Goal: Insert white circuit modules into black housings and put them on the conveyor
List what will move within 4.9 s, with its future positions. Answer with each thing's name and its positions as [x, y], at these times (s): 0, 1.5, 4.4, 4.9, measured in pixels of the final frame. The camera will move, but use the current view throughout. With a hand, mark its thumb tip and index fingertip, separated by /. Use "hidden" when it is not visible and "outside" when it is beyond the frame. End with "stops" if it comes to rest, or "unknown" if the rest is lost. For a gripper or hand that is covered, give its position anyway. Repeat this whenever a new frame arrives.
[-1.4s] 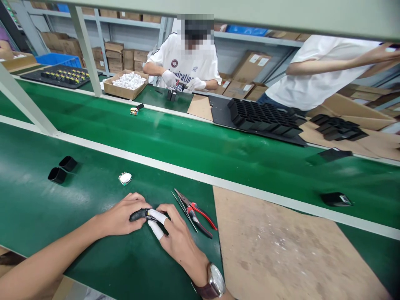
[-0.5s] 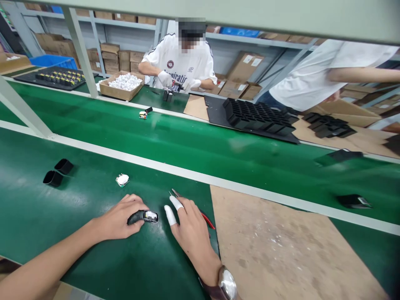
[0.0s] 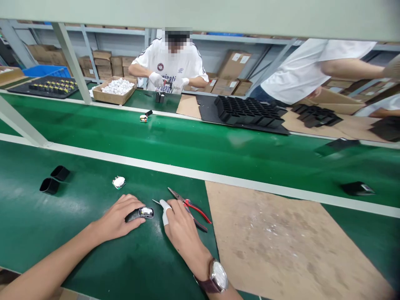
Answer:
metal tweezers: [159, 204] [153, 210] [170, 212] [170, 212]
right hand: [171, 213]/[160, 204] [164, 220]/[159, 226] unknown

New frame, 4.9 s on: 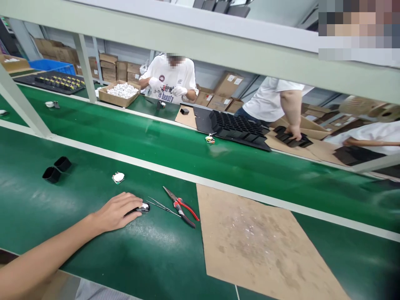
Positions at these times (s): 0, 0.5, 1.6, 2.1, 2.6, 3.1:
black housing with white module inside: [142, 208] [137, 210] [140, 198] [141, 200] [142, 197] [143, 189]
metal tweezers: [165, 208] [165, 208] [151, 202] [150, 203] [156, 200] [156, 195]
left hand: [139, 213]/[145, 206] [137, 213]/[145, 206] [140, 210]/[144, 191] [140, 212]/[145, 194] [138, 210]/[144, 205] [134, 188]/[133, 192]

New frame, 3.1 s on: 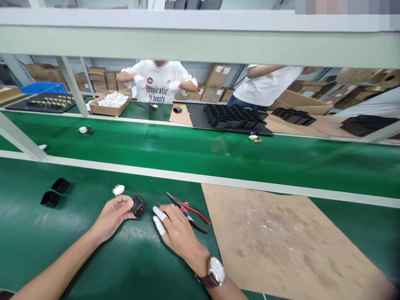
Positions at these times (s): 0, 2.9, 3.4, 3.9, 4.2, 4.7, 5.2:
black housing with white module inside: [138, 207] [191, 165] stops
metal tweezers: [159, 205] [167, 207] stops
black plastic housing: [61, 186] hidden hidden hidden hidden [59, 188] [91, 186]
white circuit module: [42, 148] hidden hidden [147, 215] [143, 217] [139, 220] [145, 220]
right hand: [159, 217]/[153, 209] [148, 237]/[149, 229] unknown

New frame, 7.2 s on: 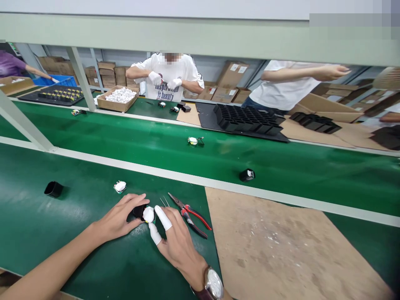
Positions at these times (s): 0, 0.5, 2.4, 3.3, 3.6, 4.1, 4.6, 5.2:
metal tweezers: [165, 202] [165, 202] [165, 202] [154, 212] [155, 213] [154, 214] [159, 210] [155, 212]
left hand: [140, 217]/[147, 195] [141, 219]/[147, 196] [142, 222]/[144, 205] [145, 219]/[148, 212] [145, 220]/[148, 213] [146, 224]/[149, 213] [144, 221]/[148, 211] [144, 223]/[147, 203]
right hand: [156, 223]/[154, 205] [155, 223]/[153, 204] [145, 228]/[147, 214] [224, 260]/[211, 248] [155, 226]/[144, 216] [158, 227]/[143, 223] [169, 219]/[160, 217] [165, 220]/[154, 211]

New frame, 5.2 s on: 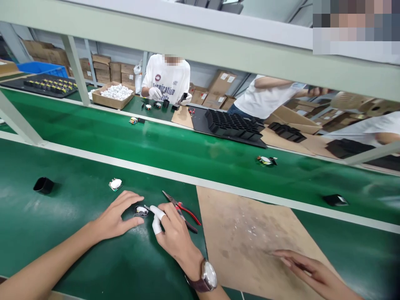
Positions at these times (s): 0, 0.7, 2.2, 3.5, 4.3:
black plastic housing: [140, 212] [143, 211] [125, 212] hidden [122, 262]
white circuit module: [142, 210] [147, 210] [126, 210] hidden [134, 253]
left hand: [140, 219]/[144, 200] [140, 222]/[145, 209] [137, 219]/[140, 206] unknown
right hand: [161, 216]/[151, 208] [167, 217]/[158, 212] [147, 222]/[137, 208] unknown

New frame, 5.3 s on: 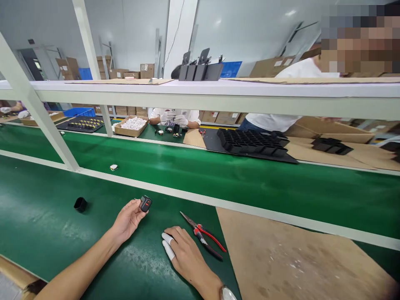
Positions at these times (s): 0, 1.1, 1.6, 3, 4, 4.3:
black plastic housing: [145, 203] [155, 175] stops
black plastic housing: [80, 204] [80, 204] [80, 204] [150, 231] [151, 227] [150, 226]
white circuit module: [114, 167] [129, 171] [158, 213] [164, 229] [166, 225] [169, 224]
left hand: [141, 200]/[139, 203] [133, 171]/[129, 164] [154, 216]/[156, 203] [158, 238]/[164, 219] [151, 242]/[158, 214] [151, 234]/[157, 211]
right hand: [168, 241]/[162, 238] [169, 241]/[164, 240] [168, 238]/[166, 221] [168, 240]/[163, 218] [172, 234]/[169, 218] [175, 233]/[171, 218]

